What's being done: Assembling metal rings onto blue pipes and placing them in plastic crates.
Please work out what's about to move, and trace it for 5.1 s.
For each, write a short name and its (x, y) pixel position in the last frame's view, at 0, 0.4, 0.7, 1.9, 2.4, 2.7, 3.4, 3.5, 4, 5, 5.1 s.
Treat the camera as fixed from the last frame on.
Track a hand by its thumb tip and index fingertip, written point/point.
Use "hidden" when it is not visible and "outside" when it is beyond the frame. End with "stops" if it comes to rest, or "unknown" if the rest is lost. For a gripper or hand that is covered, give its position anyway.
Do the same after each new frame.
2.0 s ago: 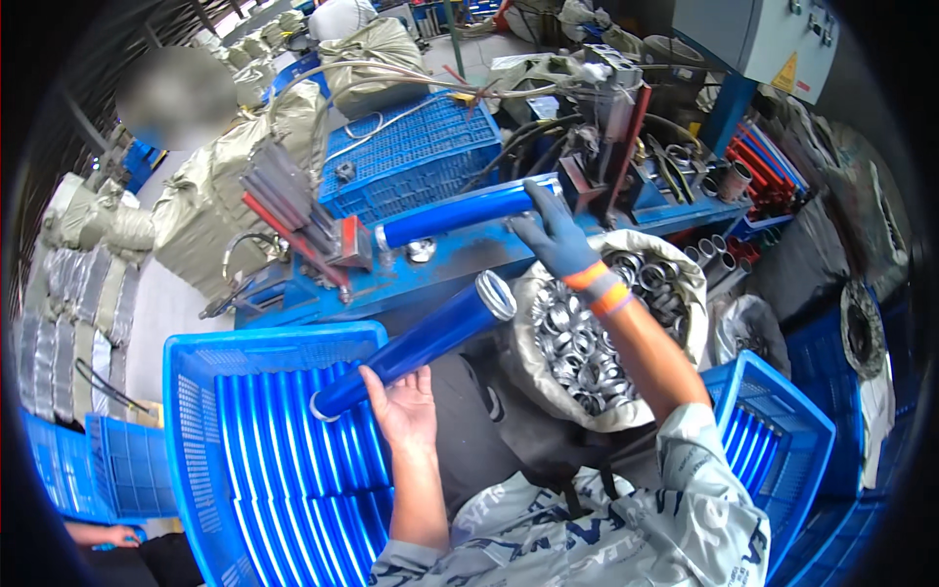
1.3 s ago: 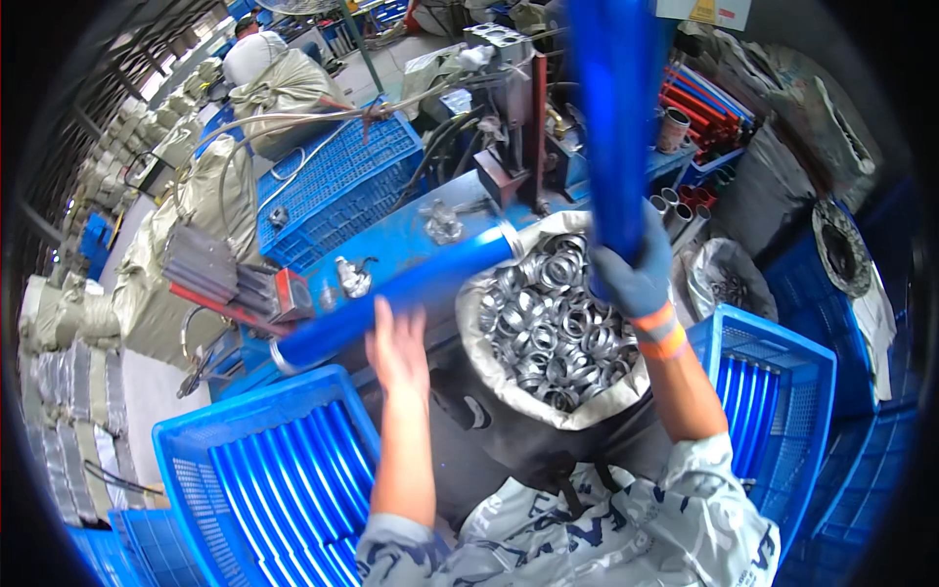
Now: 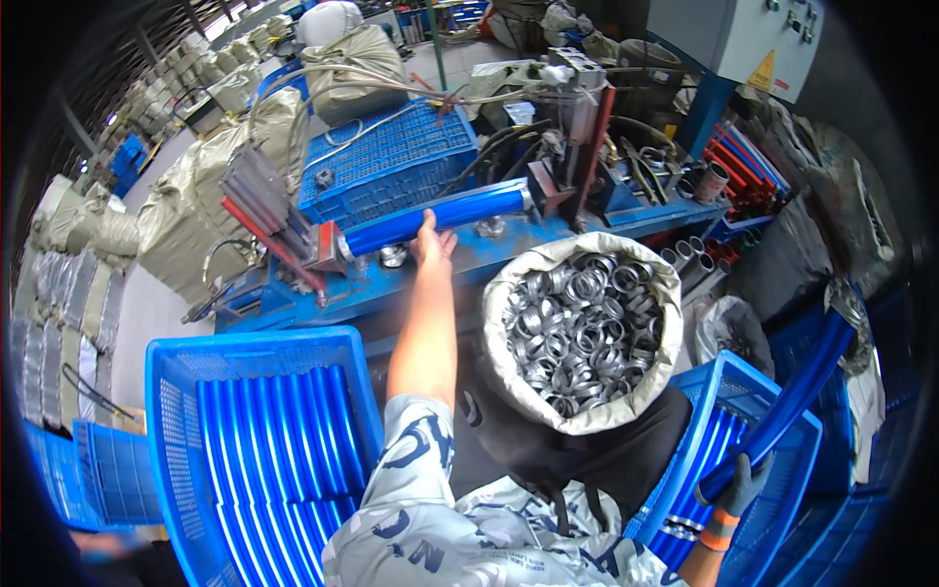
blue pipe with metal ends: (789, 406) (806, 503) (744, 557) hidden hidden hidden hidden hidden hidden hidden hidden
blue pipe with metal ends: (434, 216) (458, 217) (451, 205) (443, 212) stops
blue pipe: hidden hidden hidden hidden (286, 565) (304, 552) (472, 421) (485, 428) (465, 429) (394, 423) (402, 420)
silver metal ring: hidden hidden hidden hidden hidden hidden (587, 382) (588, 391) (561, 382) (261, 406) (265, 408)
left hand: (427, 209)/(432, 222) (490, 215)/(480, 221) (423, 213)/(429, 222) (469, 377)/(455, 365) (292, 524)/(273, 523) (329, 559)/(309, 553) (440, 442)/(442, 400) (448, 448)/(455, 405) (447, 450)/(452, 408) (385, 411)/(405, 397) (381, 406)/(409, 389)
right hand: (744, 457)/(761, 437) (756, 525)/(776, 517) (713, 582)/(735, 584) (688, 396)/(698, 372) (547, 371)/(543, 356) (572, 358)/(573, 335) (594, 406)/(587, 368) (592, 415)/(591, 372) (565, 407)/(559, 361) (543, 339)/(548, 326) (574, 342)/(575, 334)

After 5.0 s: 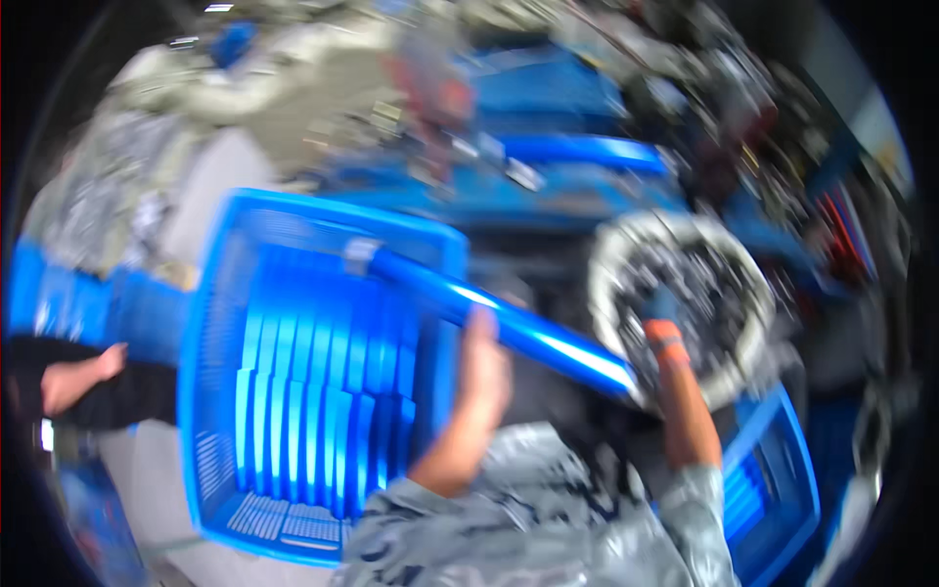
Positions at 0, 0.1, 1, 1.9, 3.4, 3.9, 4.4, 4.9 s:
blue pipe with metal ends: (582, 151) (582, 151) (582, 151) (588, 153) (823, 558) outside (582, 541) hidden
blue pipe: (499, 318) (513, 317) (556, 320) (482, 283) (584, 147) stops
silver metal ring: (361, 257) (368, 256) (401, 281) (355, 296) hidden hidden hidden hidden
silver metal ring: hidden hidden (662, 347) (597, 265) hidden hidden hidden hidden
left hand: (494, 304)/(515, 299) (493, 296)/(524, 293) (515, 307)/(524, 290) (438, 288)/(463, 275) (562, 222)/(565, 220) (559, 232)/(551, 224) (546, 237)/(537, 225) (543, 244)/(534, 234)
right hand: (645, 306)/(652, 296) (674, 318)/(677, 312) (668, 361)/(678, 316) (613, 171)/(621, 130) (758, 563)/(787, 566) outside (550, 577)/(565, 578) (581, 555)/(581, 554)

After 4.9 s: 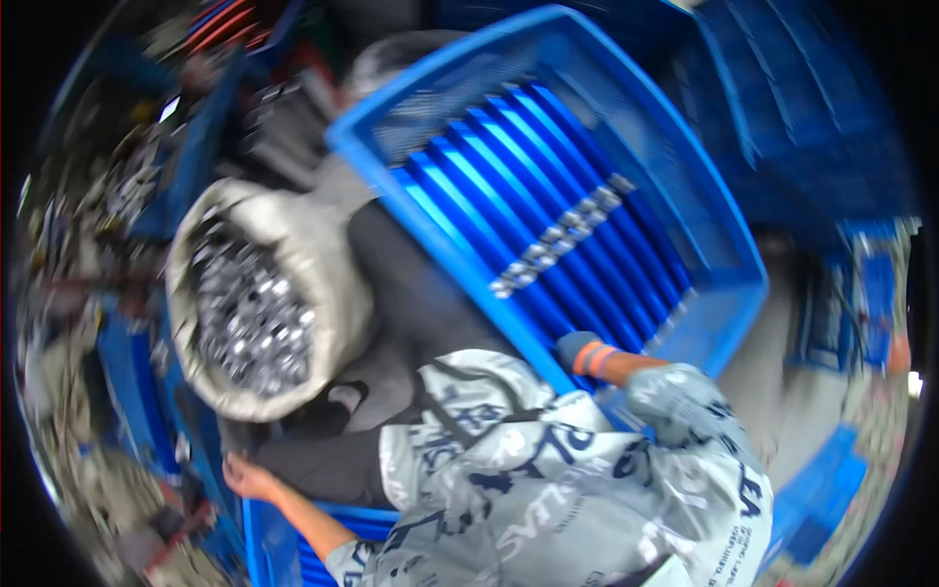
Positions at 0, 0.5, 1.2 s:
white sack of metal rings: (261, 304) (260, 308) (265, 334)
left hand: (233, 455)/(230, 458) (213, 371)/(195, 393) (199, 438)/(203, 432)
right hand: (561, 346)/(562, 342) (229, 255)/(231, 171) (233, 188)/(245, 173)

